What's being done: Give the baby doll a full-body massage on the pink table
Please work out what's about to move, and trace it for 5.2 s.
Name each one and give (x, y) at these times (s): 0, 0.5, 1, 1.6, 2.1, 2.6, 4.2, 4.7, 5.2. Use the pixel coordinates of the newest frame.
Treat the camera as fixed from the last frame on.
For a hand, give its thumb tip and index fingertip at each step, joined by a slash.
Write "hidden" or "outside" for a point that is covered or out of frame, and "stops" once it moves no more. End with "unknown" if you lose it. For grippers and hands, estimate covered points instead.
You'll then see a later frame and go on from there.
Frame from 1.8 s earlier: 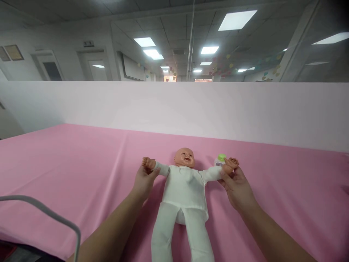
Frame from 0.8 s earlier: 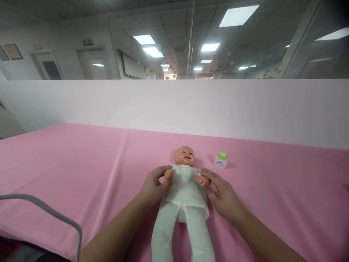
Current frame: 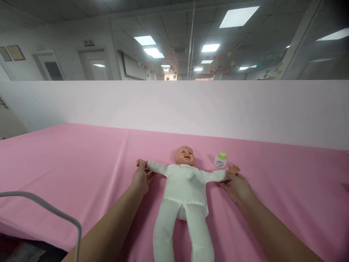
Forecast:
left hand: (146, 162)/(149, 164) (179, 182)/(180, 172) (175, 178)/(176, 168) (144, 164)/(144, 163) (145, 168)/(139, 158) (144, 171)/(143, 161) unknown
right hand: (225, 169)/(227, 167) (200, 190)/(192, 179) (199, 191)/(191, 180) (223, 173)/(226, 168) (226, 173)/(235, 167) (227, 173)/(233, 169) (226, 171)/(226, 169) (225, 170)/(226, 171) (215, 173)/(217, 161)

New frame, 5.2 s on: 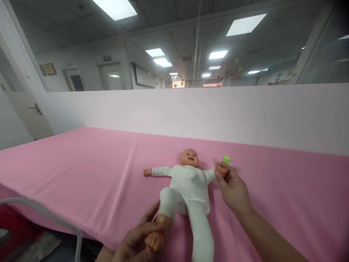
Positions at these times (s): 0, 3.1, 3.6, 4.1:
right hand: (217, 173)/(220, 163) (226, 168)/(225, 170) (224, 172)/(229, 172) (200, 179)/(204, 169)

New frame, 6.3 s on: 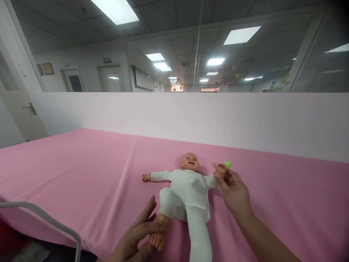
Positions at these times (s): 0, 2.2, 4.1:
left hand: (151, 244)/(163, 227) (155, 253)/(164, 235) (152, 249)/(160, 231)
right hand: (218, 175)/(220, 167) (201, 186)/(203, 175) (212, 180)/(214, 170)

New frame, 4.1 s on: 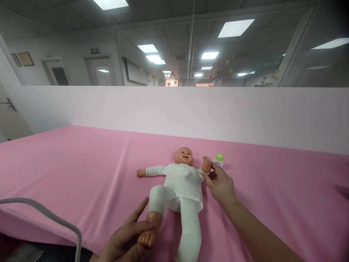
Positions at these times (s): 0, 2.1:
left hand: (146, 241)/(154, 224) outside/(152, 249)
right hand: (204, 173)/(207, 163) (208, 172)/(216, 161)

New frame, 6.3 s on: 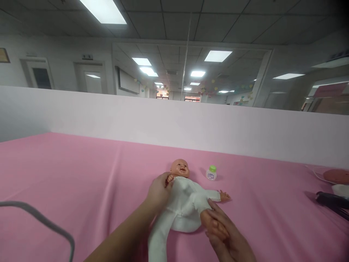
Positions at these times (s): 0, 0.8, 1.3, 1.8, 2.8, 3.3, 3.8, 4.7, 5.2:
left hand: (172, 181)/(174, 178) (165, 179)/(166, 174) (143, 173)/(146, 175) (165, 178)/(166, 175) (165, 178)/(165, 174) (156, 172)/(155, 171) (176, 191)/(179, 185) (162, 175)/(161, 173) (150, 171)/(150, 174)

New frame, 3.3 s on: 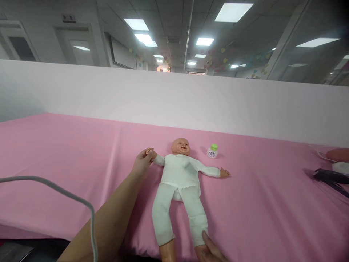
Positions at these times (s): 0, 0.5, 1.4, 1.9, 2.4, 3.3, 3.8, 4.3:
left hand: (154, 150)/(154, 150) (175, 168)/(178, 162) (160, 153)/(160, 151) (149, 150)/(148, 152) (165, 159)/(164, 156) (163, 157)/(163, 154) (140, 153)/(142, 153) (167, 161)/(168, 154)

